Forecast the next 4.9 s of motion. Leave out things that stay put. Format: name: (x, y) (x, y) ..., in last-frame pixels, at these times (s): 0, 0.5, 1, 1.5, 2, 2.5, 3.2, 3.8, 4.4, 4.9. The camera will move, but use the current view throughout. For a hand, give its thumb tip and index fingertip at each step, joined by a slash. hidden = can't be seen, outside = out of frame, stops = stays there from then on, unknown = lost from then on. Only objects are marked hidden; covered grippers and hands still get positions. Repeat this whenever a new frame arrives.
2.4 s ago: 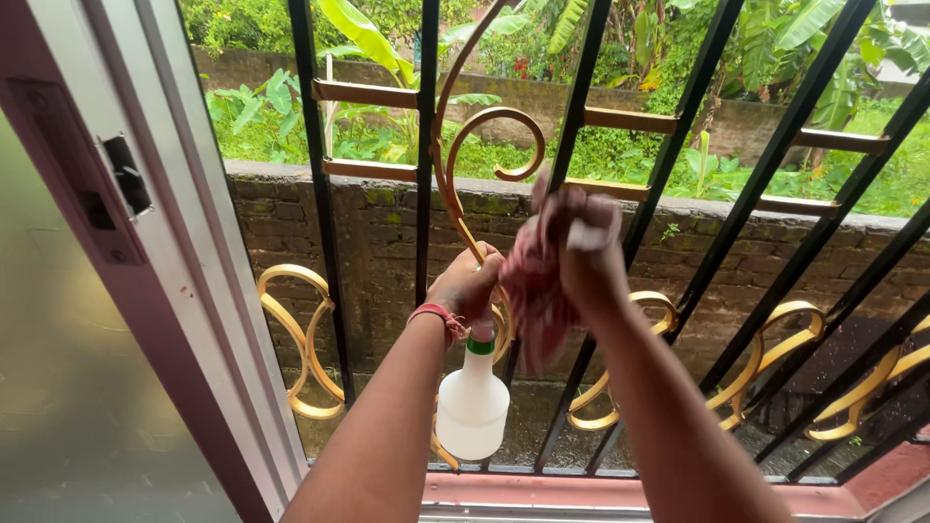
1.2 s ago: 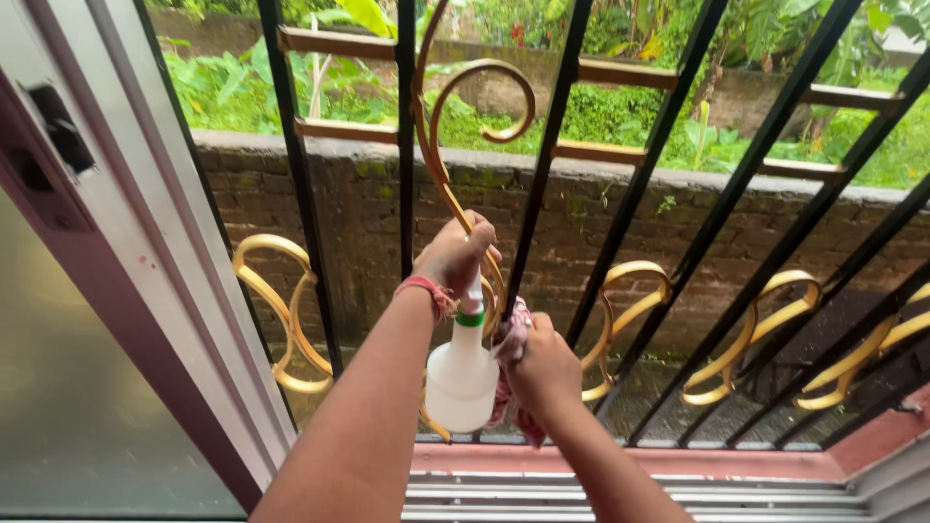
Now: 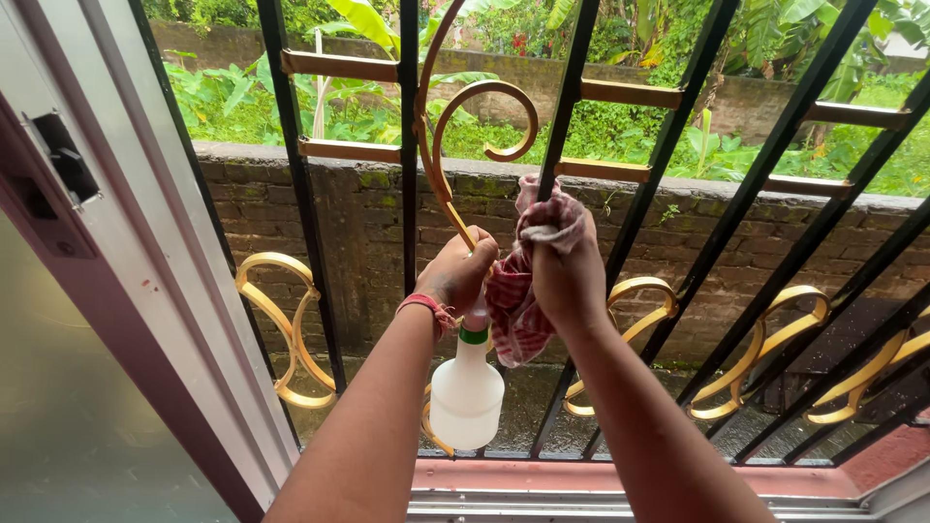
white spray bottle with green collar: (466, 389) (449, 382) (456, 387) stops
red and white checked cloth: (523, 273) (500, 397) (510, 306) (569, 297) (602, 219) (606, 334) (587, 292) (596, 297) (589, 310) (605, 328)
right hand: (536, 224)/(535, 215) (498, 358)/(499, 349) (518, 277)/(523, 266) (566, 273)/(578, 264) (617, 201)/(637, 168) (617, 312)/(640, 321) (593, 241)/(617, 229) (596, 273)/(640, 243) (609, 292)/(623, 297) (610, 302)/(628, 280)

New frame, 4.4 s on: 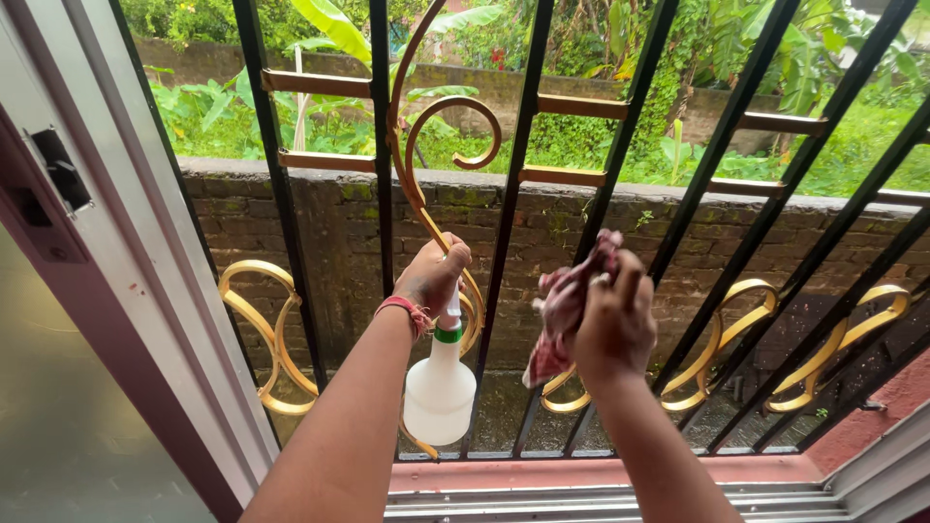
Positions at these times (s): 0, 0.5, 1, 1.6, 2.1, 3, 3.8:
red and white checked cloth: (567, 308) (581, 325) (589, 332) (653, 305) (556, 335) (490, 311) (491, 252)
right hand: (585, 291)/(598, 295) (585, 299)/(601, 279) (589, 318)/(612, 294) (660, 267)/(670, 264) (555, 358)/(567, 353) (481, 276)/(485, 254) (517, 211)/(504, 204)

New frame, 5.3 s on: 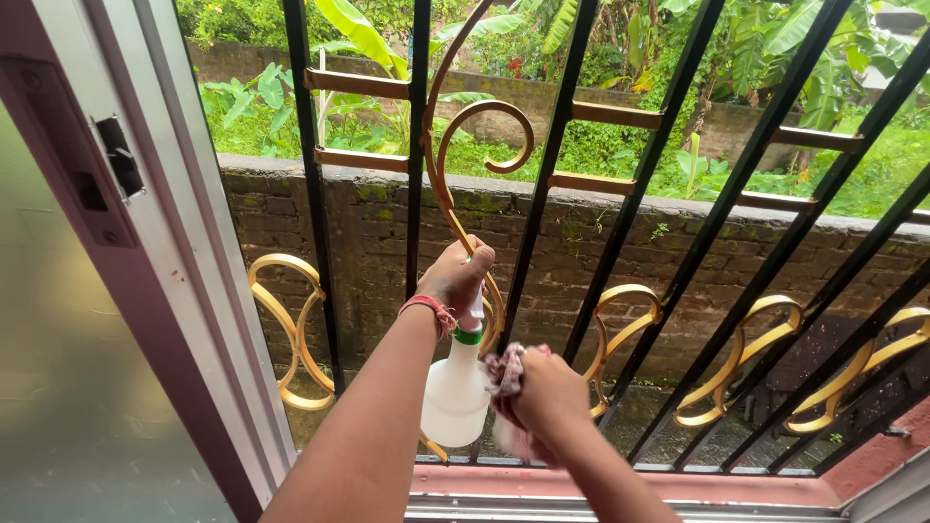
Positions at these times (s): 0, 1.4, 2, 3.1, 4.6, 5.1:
red and white checked cloth: (509, 400) (549, 219) (604, 249) (615, 209) (595, 343) (609, 345)
right hand: (506, 369)/(523, 361) (572, 172)/(607, 151) (621, 194)/(642, 196) (624, 178)/(651, 123) (614, 322)/(629, 292) (611, 317)/(625, 290)

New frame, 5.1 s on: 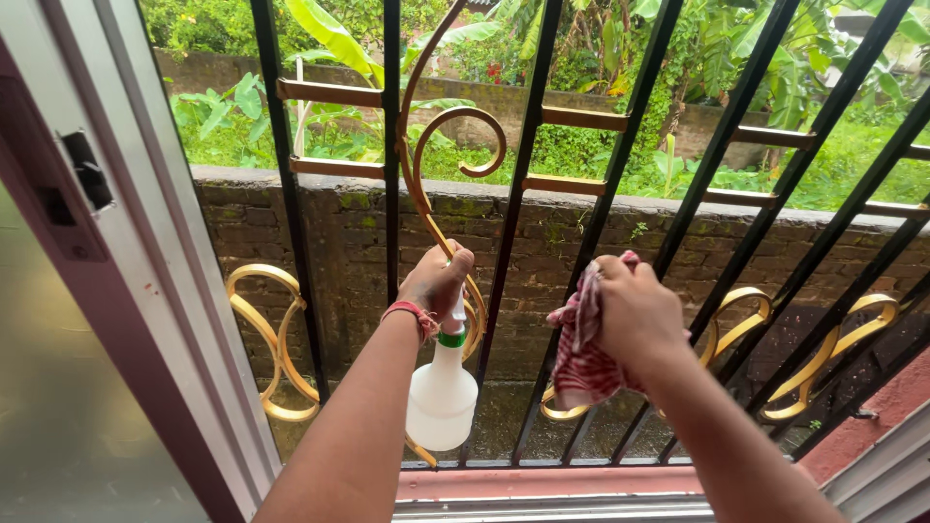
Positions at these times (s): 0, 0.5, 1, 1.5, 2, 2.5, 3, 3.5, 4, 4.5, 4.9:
white spray bottle with green collar: (442, 392) (441, 390) (443, 388) (436, 388) (431, 389) (438, 391) (439, 389) (441, 385) (435, 387) (454, 370) (493, 425)
red and white checked cloth: (586, 341) (564, 364) (552, 432) (487, 288) (483, 393) (491, 250) (499, 408) (562, 285) (575, 290) stops
left hand: (468, 252)/(467, 264) (468, 250)/(467, 263) (471, 251)/(469, 263) (466, 249)/(469, 259) (465, 252)/(463, 264) (463, 250)/(463, 266) (465, 252)/(465, 266) (470, 243)/(463, 249) (489, 311)/(441, 251) (452, 296)/(429, 253) (504, 326)/(481, 279)
right hand: (587, 314)/(599, 287) (579, 359)/(573, 322) (564, 387)/(558, 370) (474, 271)/(494, 230) (472, 374)/(469, 356) (515, 213)/(499, 204) (492, 380)/(489, 359) (579, 255)/(593, 220) (567, 267)/(579, 218) (562, 268)/(576, 216) (560, 267)/(576, 226)

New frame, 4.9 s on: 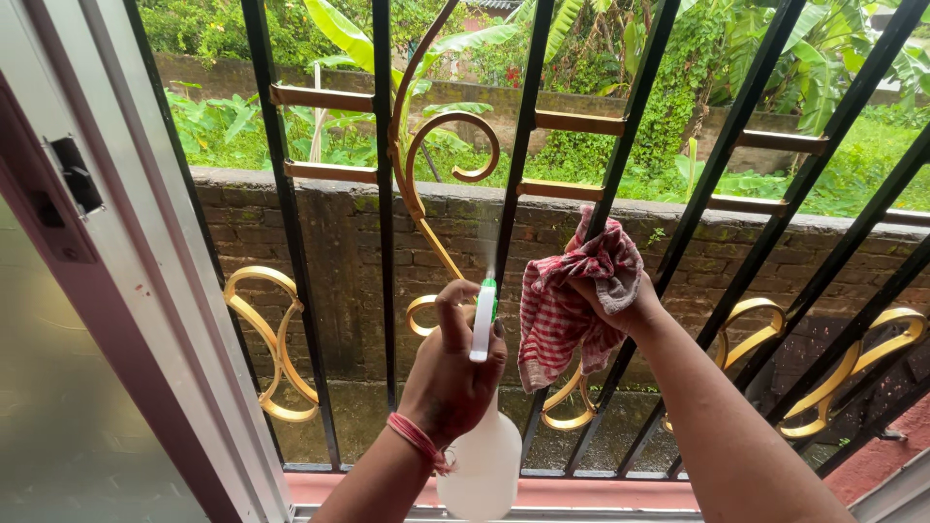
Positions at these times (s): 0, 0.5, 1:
white spray bottle with green collar: (481, 440) (506, 399) (534, 421)
red and white checked cloth: (573, 298) (585, 295) (612, 280)
left hand: (496, 337)/(471, 289) (536, 288)/(516, 247) (591, 327)/(587, 268)
right hand: (561, 275)/(576, 232) (565, 278)/(578, 238) (607, 252)/(590, 227)

